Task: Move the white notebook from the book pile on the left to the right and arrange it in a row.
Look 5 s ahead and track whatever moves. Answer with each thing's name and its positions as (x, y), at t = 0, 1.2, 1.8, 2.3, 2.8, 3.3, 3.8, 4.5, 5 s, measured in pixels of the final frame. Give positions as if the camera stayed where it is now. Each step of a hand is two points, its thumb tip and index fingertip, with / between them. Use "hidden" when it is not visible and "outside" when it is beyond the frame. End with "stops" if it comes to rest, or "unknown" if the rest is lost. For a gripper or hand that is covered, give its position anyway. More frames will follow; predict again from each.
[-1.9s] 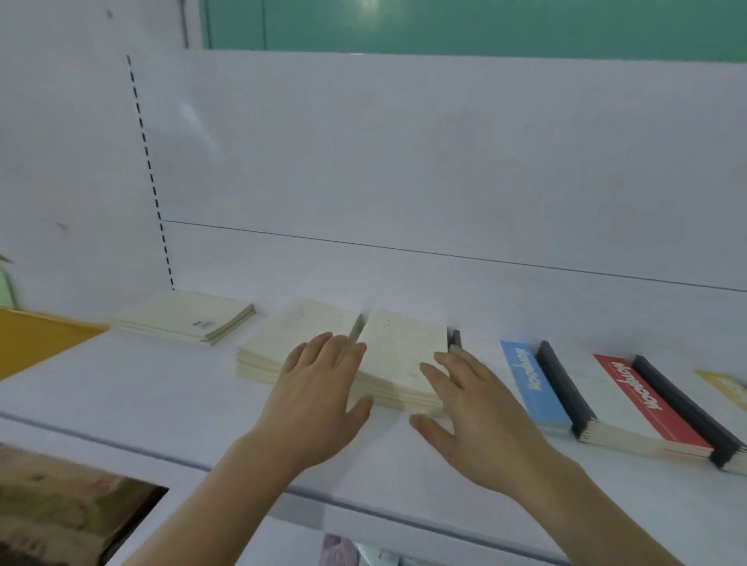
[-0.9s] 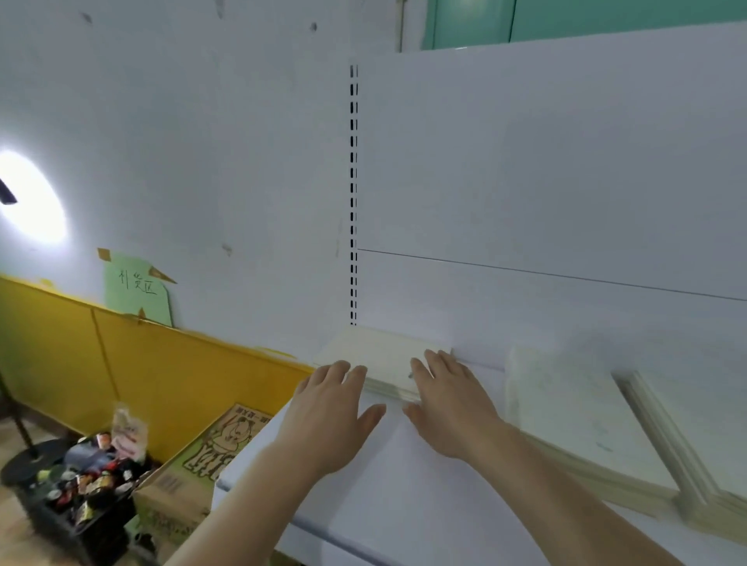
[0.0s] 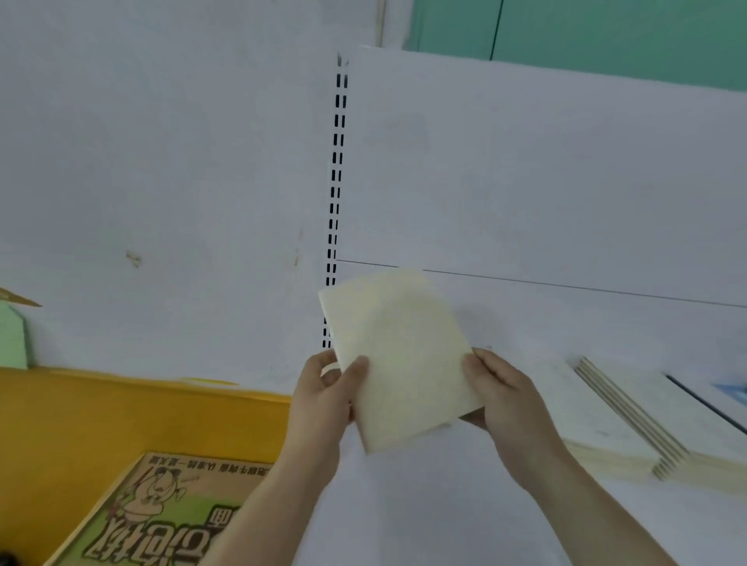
plain cream-white notebooks: (403, 356) (409, 364) (464, 399) (595, 383) (564, 389) (567, 396) (564, 396) (563, 396) (571, 397)
left hand: (366, 359)/(358, 353) (325, 364)/(334, 358) (441, 371)/(439, 362) (566, 368)/(545, 336) (608, 444)/(545, 371) (599, 445)/(539, 373) (575, 446)/(540, 373) (563, 460)/(539, 372) (581, 458)/(536, 364)
right hand: (466, 355)/(445, 357) (509, 361)/(493, 355) (540, 433)/(537, 425) (675, 423)/(669, 388) (614, 398)/(617, 385) (622, 462)/(602, 400) (620, 473)/(590, 398) (619, 476)/(588, 397) (622, 463)/(588, 382)

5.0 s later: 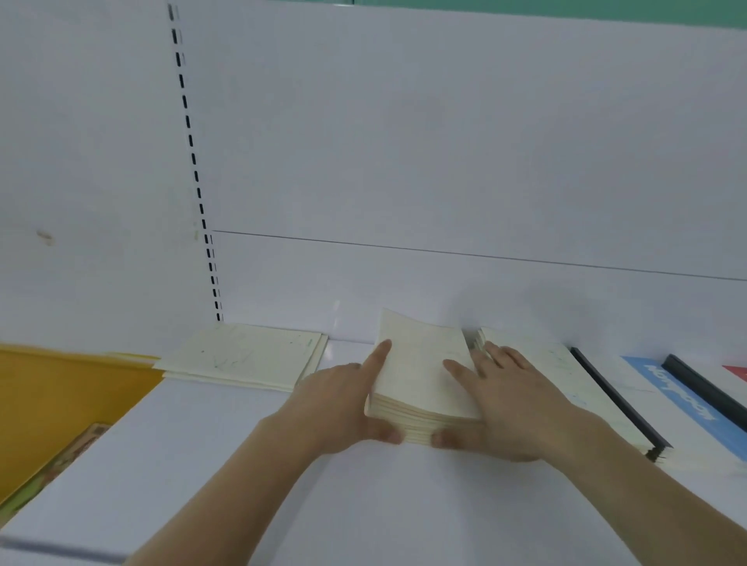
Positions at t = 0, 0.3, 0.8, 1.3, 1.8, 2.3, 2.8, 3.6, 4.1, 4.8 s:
speckled white notebooks: (245, 355) (245, 355) (264, 353) (274, 366) (281, 329) (355, 310) (409, 326) (528, 382) stops
left hand: (407, 427)/(387, 333) (314, 366)/(292, 346) (238, 384)/(248, 358) (206, 373)/(216, 378) (174, 348)/(165, 326) (157, 313)/(172, 302) (313, 314)/(307, 296) (533, 360)/(506, 363) (572, 427)/(515, 389) (550, 434)/(513, 398)
right hand: (431, 432)/(443, 351) (349, 377)/(365, 341) (293, 373)/(291, 372) (202, 435)/(213, 433) (243, 353)/(275, 350) (368, 335)/(384, 329) (426, 344)/(428, 348) (609, 388)/(620, 399) (601, 446)/(601, 394) (596, 452)/(582, 374)

